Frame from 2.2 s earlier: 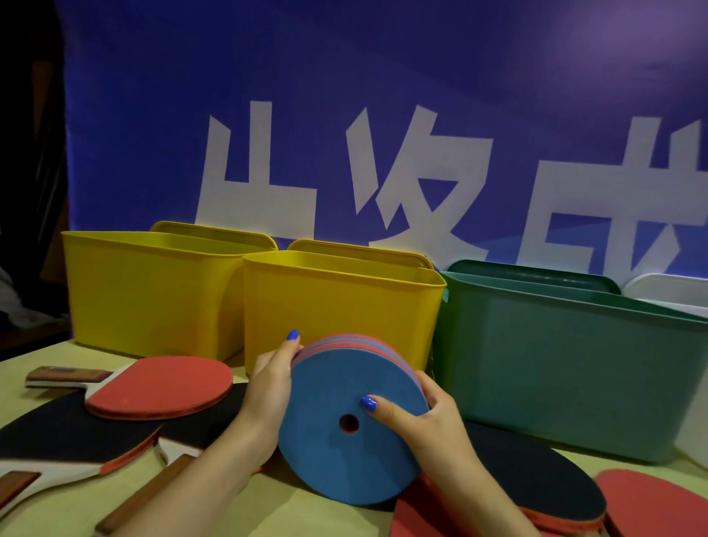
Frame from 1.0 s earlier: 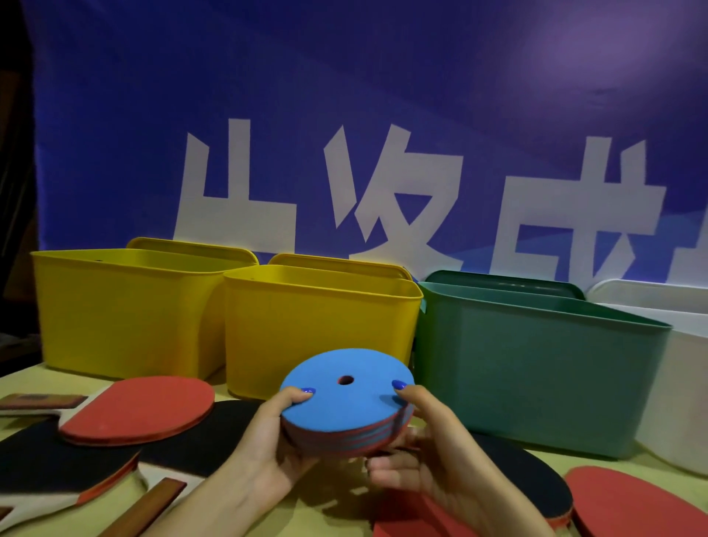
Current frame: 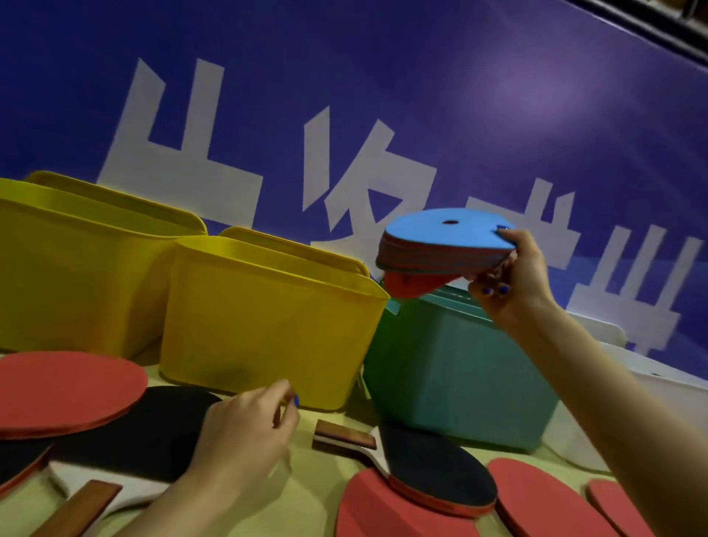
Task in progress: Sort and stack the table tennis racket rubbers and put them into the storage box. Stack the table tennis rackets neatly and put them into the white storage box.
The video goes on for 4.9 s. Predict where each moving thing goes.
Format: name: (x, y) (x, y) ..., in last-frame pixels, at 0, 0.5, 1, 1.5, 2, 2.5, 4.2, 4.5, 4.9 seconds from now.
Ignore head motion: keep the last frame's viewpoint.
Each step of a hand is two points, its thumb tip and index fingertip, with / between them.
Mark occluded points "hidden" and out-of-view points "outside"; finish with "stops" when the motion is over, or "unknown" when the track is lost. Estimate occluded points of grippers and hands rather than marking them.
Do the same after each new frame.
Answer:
stack of round blue and red rubbers: (445, 244) (455, 283) (437, 286) (431, 297) hidden hidden hidden hidden hidden
black-faced table tennis racket: (423, 465) (423, 465) (423, 465) (423, 465) (423, 465) (445, 468) (370, 467) (356, 461) (360, 457)
red-faced table tennis racket: (393, 515) (393, 515) (393, 515) (393, 515) (393, 515) (393, 515) (393, 515) (393, 515) outside
left hand: (303, 388)/(303, 390) (294, 390)/(291, 399) (297, 392)/(295, 399) (299, 396)/(297, 402) (293, 397)/(293, 402) (289, 400)/(288, 409) (372, 525)/(345, 506) (337, 471)/(346, 497) (327, 473)/(336, 503)
right hand: (490, 233)/(476, 249) (483, 264)/(479, 273) (462, 274)/(458, 284) (449, 284)/(446, 293) (471, 271)/(477, 272) (342, 428)/(340, 418) (395, 474)/(417, 467) (397, 511)/(407, 485) (393, 504)/(404, 486)

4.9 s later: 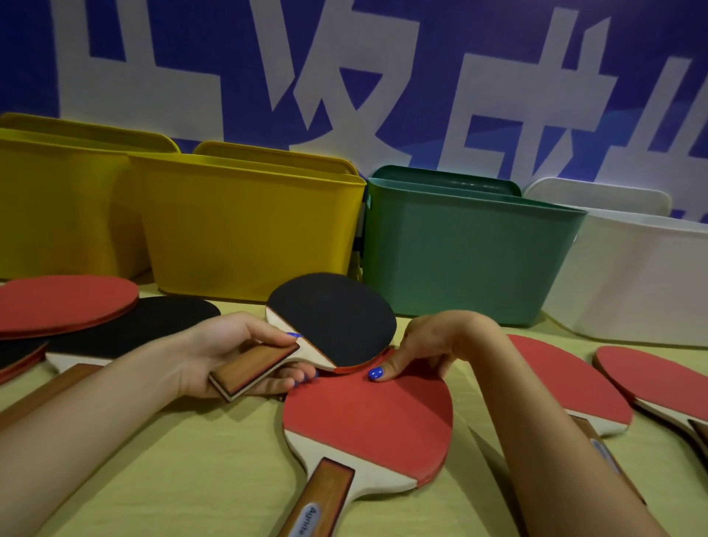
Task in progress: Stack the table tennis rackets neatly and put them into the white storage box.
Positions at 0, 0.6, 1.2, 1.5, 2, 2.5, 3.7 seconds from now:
black-faced table tennis racket: (319, 330) (257, 217) (273, 242) (252, 242) (250, 238) (263, 290) (276, 356)
red-faced table tennis racket: (363, 434) (403, 298) (367, 241) (347, 238) (352, 250) (353, 274) (323, 300)
left hand: (293, 348)/(309, 374) (264, 281)/(270, 282) (310, 302)/(286, 300) (295, 286)/(262, 306) (292, 283)/(269, 306) (305, 285)/(310, 330) (318, 301)/(313, 322)
right hand: (371, 374)/(392, 364) (443, 250)/(437, 244) (440, 188)/(429, 186) (411, 217)/(426, 200) (397, 226)/(412, 214) (398, 226)/(403, 224) (369, 266)/(376, 266)

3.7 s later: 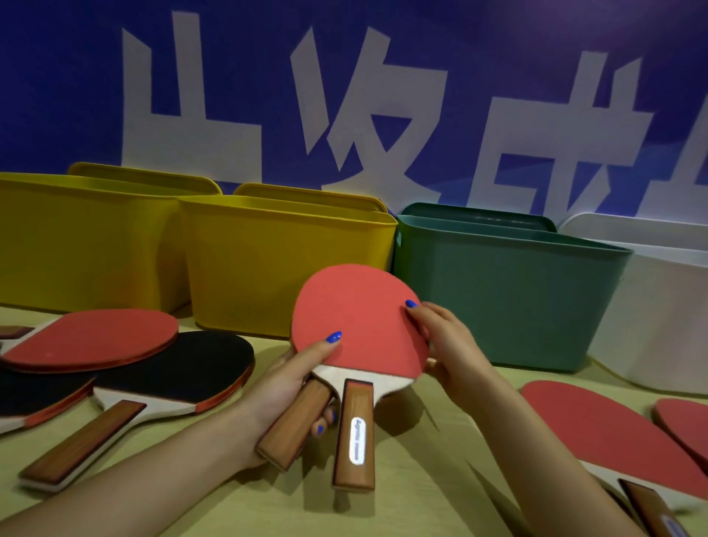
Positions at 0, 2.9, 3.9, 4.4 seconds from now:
black-faced table tennis racket: (311, 401) (311, 429) (316, 424) (315, 389)
red-faced table tennis racket: (358, 343) (363, 385) (344, 372) (386, 439)
red-faced table tennis racket: (606, 445) (531, 436) (424, 343) (374, 357)
left hand: (352, 343)/(345, 362) (340, 345)/(343, 357) (331, 332)/(353, 354) (325, 334)/(338, 364)
right hand: (402, 306)/(408, 305) (499, 367)/(527, 377) (464, 317)/(461, 325) (422, 326)/(419, 322)

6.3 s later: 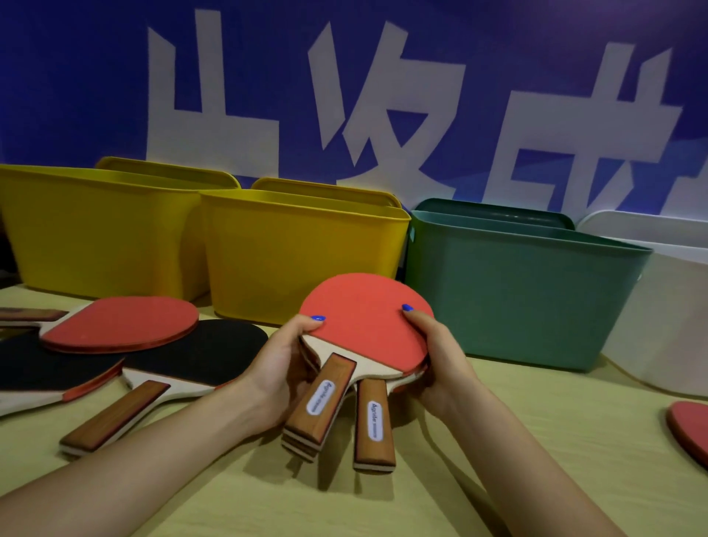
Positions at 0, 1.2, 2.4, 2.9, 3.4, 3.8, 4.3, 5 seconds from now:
black-faced table tennis racket: (301, 443) (313, 389) (303, 387) (305, 394) (307, 401) (310, 404) (320, 435) (338, 485)
red-faced table tennis racket: (373, 404) (380, 403) (374, 401) (379, 410) (385, 421) (383, 428) (388, 439) (406, 458)
red-faced table tennis racket: (358, 338) (350, 348) (345, 347) (344, 371) (342, 397) stops
red and black table tennis racket: (108, 322) (89, 319) (231, 196) (276, 244) (352, 324) (355, 329) (355, 332) (347, 336)
left hand: (329, 322)/(342, 338) (170, 344)/(202, 304) (131, 176)/(153, 180) unknown
right hand: (395, 310)/(396, 328) (373, 334)/(365, 338) (400, 309)/(363, 335) unknown

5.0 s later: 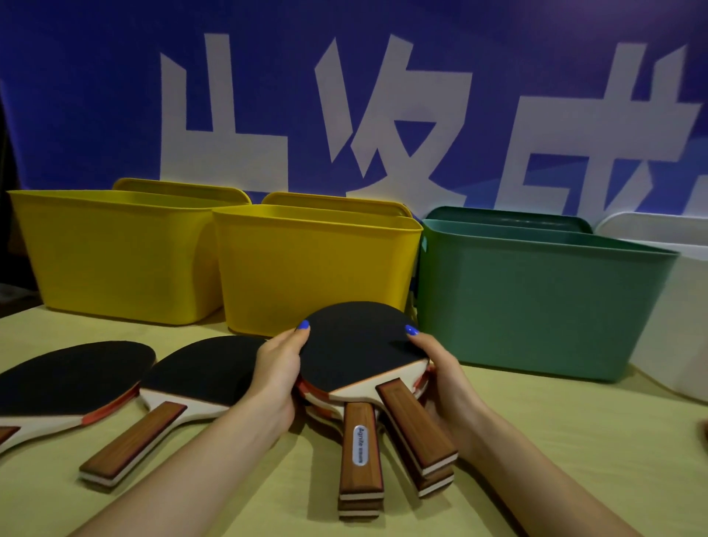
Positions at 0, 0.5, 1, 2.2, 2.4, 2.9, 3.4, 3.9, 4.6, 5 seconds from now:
black-faced table tennis racket: (360, 509) (355, 510) (357, 501) (351, 496) (348, 494) (344, 493) (341, 488) (339, 483) (345, 483) (346, 485)
red-faced table tennis racket: (429, 481) (425, 486) (425, 475) (411, 468) (408, 467) (405, 463) (402, 460) (397, 458) (406, 456) (409, 460)
red-faced table tennis racket: (360, 421) (356, 422) (357, 420) (346, 425) (346, 435) (341, 446) (337, 446) (333, 446) (338, 456) (339, 457)
red and black table tennis racket: (367, 360) (365, 357) (368, 358) (378, 365) (387, 398) (385, 396) (383, 394) (381, 395) (389, 398) (392, 403)
black-faced table tennis racket: (197, 383) (197, 383) (197, 383) (332, 318) (355, 348) (353, 337) (352, 346) (357, 348) (362, 353) (362, 351)
left hand: (308, 326)/(317, 323) (305, 324)/(310, 316) (287, 318)/(289, 308) (324, 343)/(338, 372) (352, 379)/(376, 403) (341, 372)/(357, 392) (345, 371)/(350, 376) (345, 372)/(346, 363) (364, 380)/(364, 412) (356, 377)/(328, 379)
right hand: (397, 334)/(382, 365) (391, 347)/(376, 361) (397, 342)/(388, 362) (393, 341)/(377, 358) (398, 339)/(376, 351) (399, 337)/(381, 349) (400, 336)/(382, 351) (405, 327)/(373, 348) (414, 318)/(380, 347) (406, 327)/(382, 360)

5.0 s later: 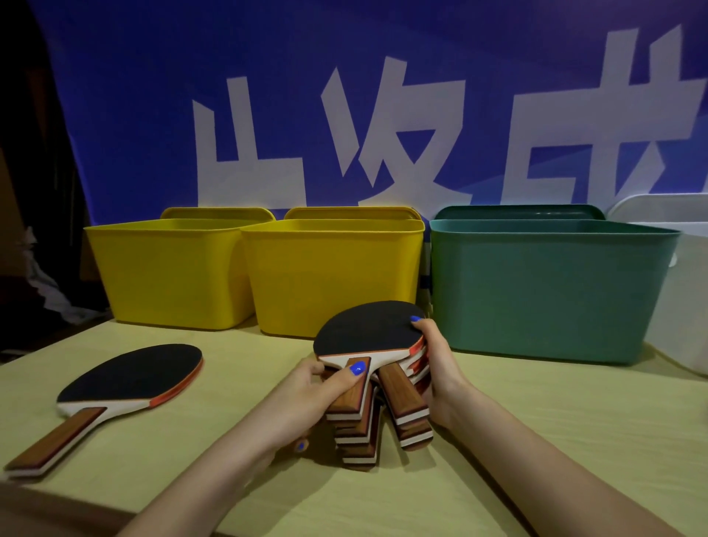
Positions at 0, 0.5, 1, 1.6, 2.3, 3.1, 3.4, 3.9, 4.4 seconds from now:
black-faced table tennis racket: (360, 455) (362, 449) (362, 451) (362, 454) (356, 451) (364, 457) (367, 461) (365, 460) (381, 470)
red-faced table tennis racket: (415, 434) (418, 428) (419, 430) (416, 435) (411, 433) (421, 438) (427, 442) (424, 440) (443, 456)
red-faced table tennis racket: (353, 432) (358, 424) (359, 427) (356, 429) (351, 429) (358, 436) (363, 440) (362, 440) (381, 455)
red and black table tennis racket: (398, 385) (401, 382) (401, 384) (399, 386) (404, 404) (416, 412) (422, 418) (422, 418) (445, 438)
black-faced table tennis racket: (366, 340) (369, 342) (368, 342) (368, 341) (346, 396) (355, 385) (359, 388) (356, 389) (381, 395)
black-faced table tennis racket: (122, 385) (122, 385) (118, 391) (261, 317) (410, 313) (370, 326) (368, 327) (360, 325) (373, 316)
left hand: (359, 359)/(339, 365) (160, 377)/(154, 389) (124, 420)/(95, 349) (273, 335)/(251, 294) (385, 299)/(400, 298) (327, 309)/(344, 319) (332, 314)/(336, 309) (328, 319)/(346, 331) (340, 302)/(356, 319)
right hand: (407, 318)/(388, 349) (412, 319)/(394, 349) (406, 319)/(381, 344) (409, 318)/(382, 348) (423, 314)/(381, 338) (419, 319)/(389, 347) (426, 313)/(394, 351) (413, 307)/(387, 350) (428, 314)/(407, 337)

